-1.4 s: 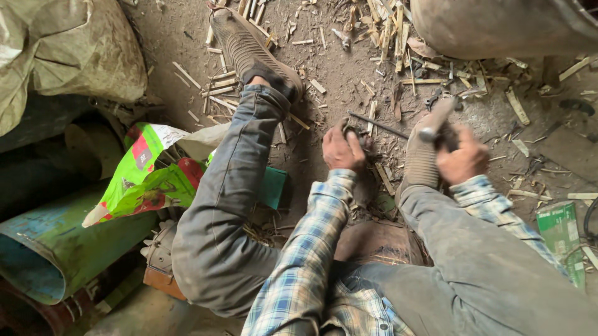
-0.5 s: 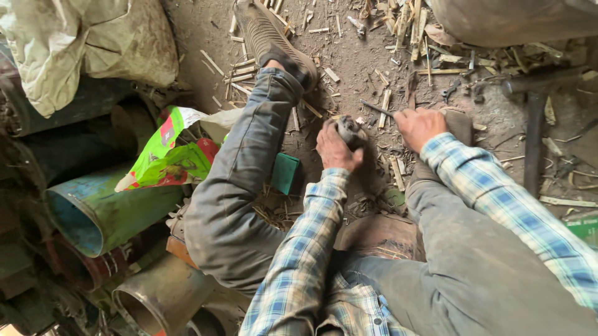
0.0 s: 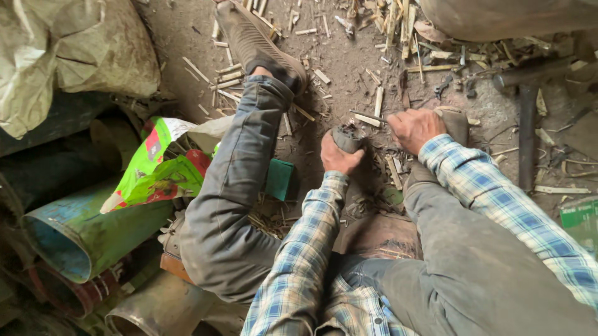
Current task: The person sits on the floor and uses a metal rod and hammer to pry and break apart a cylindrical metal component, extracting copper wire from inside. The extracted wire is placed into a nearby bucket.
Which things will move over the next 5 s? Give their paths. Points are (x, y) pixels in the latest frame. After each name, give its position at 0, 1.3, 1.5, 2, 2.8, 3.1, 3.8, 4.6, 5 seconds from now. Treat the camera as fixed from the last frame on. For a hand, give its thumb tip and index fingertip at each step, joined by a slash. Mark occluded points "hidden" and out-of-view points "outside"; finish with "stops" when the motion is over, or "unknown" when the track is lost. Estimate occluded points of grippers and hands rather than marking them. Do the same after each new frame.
cylindrical metal motor stator with copper windings: (348, 139) (348, 133) (349, 132) (346, 131) (344, 129) (345, 129) (343, 127) (338, 126) (341, 131)
hammer with dark handle: (528, 118) (526, 114) (523, 113) (424, 168) (415, 146) (427, 135) (414, 155) (426, 127) (467, 90)
left hand: (362, 146)/(333, 127) (357, 145)/(333, 120) (358, 147)/(335, 121) (355, 147)/(333, 120) (355, 144)/(331, 117) stops
right hand: (395, 128)/(398, 124) (510, 134)/(533, 115) (512, 136)/(531, 120) (411, 169)/(404, 153) (397, 150)/(401, 139) (401, 134)/(408, 124) (399, 161)/(396, 144) (421, 122)/(420, 117) (385, 127)/(388, 126)

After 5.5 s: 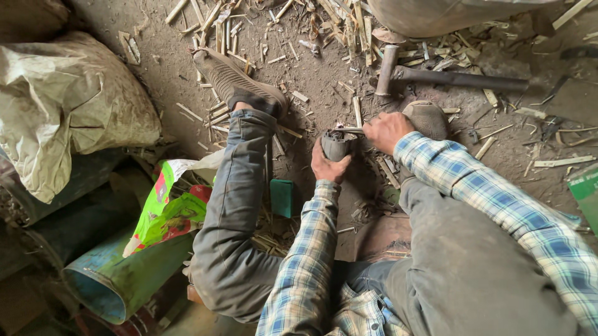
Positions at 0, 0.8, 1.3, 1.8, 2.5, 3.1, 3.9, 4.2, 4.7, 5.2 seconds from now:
cylindrical metal motor stator with copper windings: (335, 145) (336, 145) (335, 145) (336, 146) (337, 145) (338, 146) (340, 143) (341, 152) (335, 154) outside
hammer with dark handle: (444, 78) (444, 78) (444, 78) (444, 78) (444, 78) (444, 78) (423, 127) (419, 134) (477, 125) hidden
left hand: (349, 155)/(319, 135) (349, 155)/(319, 137) (350, 154)/(320, 137) (351, 154)/(320, 137) (351, 153)/(319, 138) (352, 153)/(319, 138) (355, 153)/(322, 136) (359, 164)/(336, 142) (350, 164)/(322, 142) outside/(357, 311)
right hand: (373, 130)/(375, 130) (375, 133)/(378, 131) (375, 130)/(378, 129) (376, 131)/(378, 129) (376, 130)/(380, 128) (380, 126)/(379, 124) (398, 131)/(411, 130) (394, 141)/(408, 129) (473, 132)/(490, 125) outside

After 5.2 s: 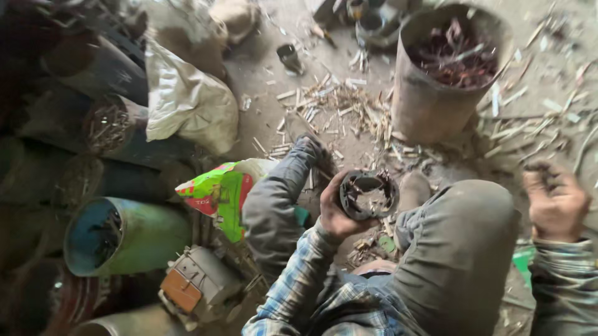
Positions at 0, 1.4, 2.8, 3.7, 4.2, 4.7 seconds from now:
cylindrical metal motor stator with copper windings: (368, 194) (428, 67) (439, 65) (379, 86) (369, 97) (355, 111)
left hand: (373, 223)/(356, 168) (388, 77)/(376, 62) (356, 71)/(346, 35) (352, 65)/(376, 44) (335, 73)/(363, 52) (313, 95)/(344, 67)
right hand: (526, 178)/(534, 172) (468, 60)/(435, 44) (462, 42)/(414, 38) (410, 59)/(366, 71) (415, 64)/(369, 74) (394, 78)/(360, 90)

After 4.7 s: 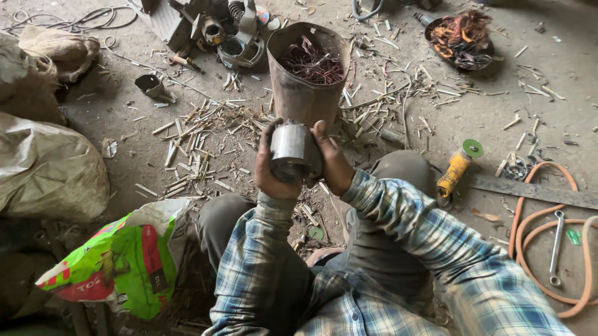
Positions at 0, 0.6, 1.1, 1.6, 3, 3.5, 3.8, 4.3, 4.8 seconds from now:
cylindrical metal motor stator with copper windings: (294, 153) (296, 174) (302, 211) (316, 195) (284, 199) (290, 210) (292, 212) (301, 211) (307, 205)
thin metal rod: hidden hidden (301, 185) (301, 185) (301, 185) (300, 197) (298, 206) (290, 165) (302, 161)
left hand: (258, 144)/(276, 119) (273, 162)/(291, 156) (288, 205)/(285, 200) (291, 201)/(303, 202) (284, 194)/(277, 195) (292, 202)/(285, 202) (292, 202)/(289, 205) (301, 202)/(295, 198) (281, 190)/(302, 191)
right hand: (321, 122)/(290, 136) (298, 187)/(296, 147) (307, 196)/(297, 197) (328, 183)/(319, 181) (316, 185)/(317, 183) (316, 199)/(314, 195) (313, 204)/(314, 203) (294, 194)/(289, 198) (311, 188)/(299, 193)

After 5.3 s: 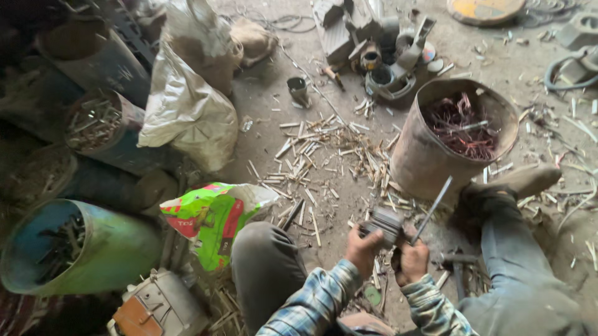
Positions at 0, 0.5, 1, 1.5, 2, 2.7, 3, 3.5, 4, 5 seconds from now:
cylindrical metal motor stator with copper windings: (383, 227) (378, 243) (369, 239) (372, 240) (371, 242) (367, 242) (356, 245) (359, 246) (398, 266) (398, 265)
thin metal rod: (431, 213) (408, 224) (431, 286) (432, 280) (432, 285) (424, 283) (466, 283) (406, 243) (397, 281) (397, 281)
left hand: (379, 234)/(376, 218) (361, 237)/(379, 232) (350, 231)/(368, 227) (356, 233)/(373, 231) (358, 236)/(371, 234) (350, 233)/(372, 234) (352, 235)/(350, 239) (369, 257)/(325, 234) (399, 283)/(373, 225) (407, 279)/(373, 227)
right hand: (400, 232)/(393, 232) (414, 265)/(414, 254) (461, 317)/(460, 302) (475, 311)/(467, 294) (484, 324)/(472, 304) (463, 308)/(460, 302) (459, 279)/(460, 275) (428, 267)/(428, 259) (434, 253)/(407, 245) (437, 252)/(409, 259)

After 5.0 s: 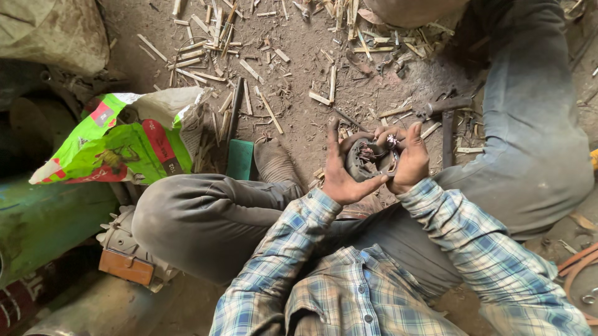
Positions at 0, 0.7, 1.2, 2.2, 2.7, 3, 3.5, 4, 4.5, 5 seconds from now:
cylindrical metal motor stator with copper windings: (372, 159) (355, 131) (306, 106) (318, 105) (317, 105) (317, 106) (316, 108) (317, 111) stops
hammer with dark handle: (448, 129) (448, 129) (454, 115) (360, 91) (337, 98) (361, 93) (349, 74) (341, 66) (351, 74) (351, 95)
left hand: (385, 177)/(330, 117) (357, 143)/(344, 112) (312, 124)/(296, 96) (323, 120)/(305, 88) (324, 121)/(303, 90) (326, 122)/(304, 89) (325, 124)/(303, 93) (323, 123)/(302, 96) (323, 124)/(307, 97) (325, 124)/(301, 101)
right hand: (423, 123)/(385, 141) (400, 87)/(387, 88) (434, 111)/(462, 99) (356, 88)/(363, 80) (338, 104)/(341, 97) (354, 89)/(352, 85) (351, 76)/(348, 68) (343, 70)/(346, 68) (348, 78)/(352, 86) (353, 96)/(358, 99)

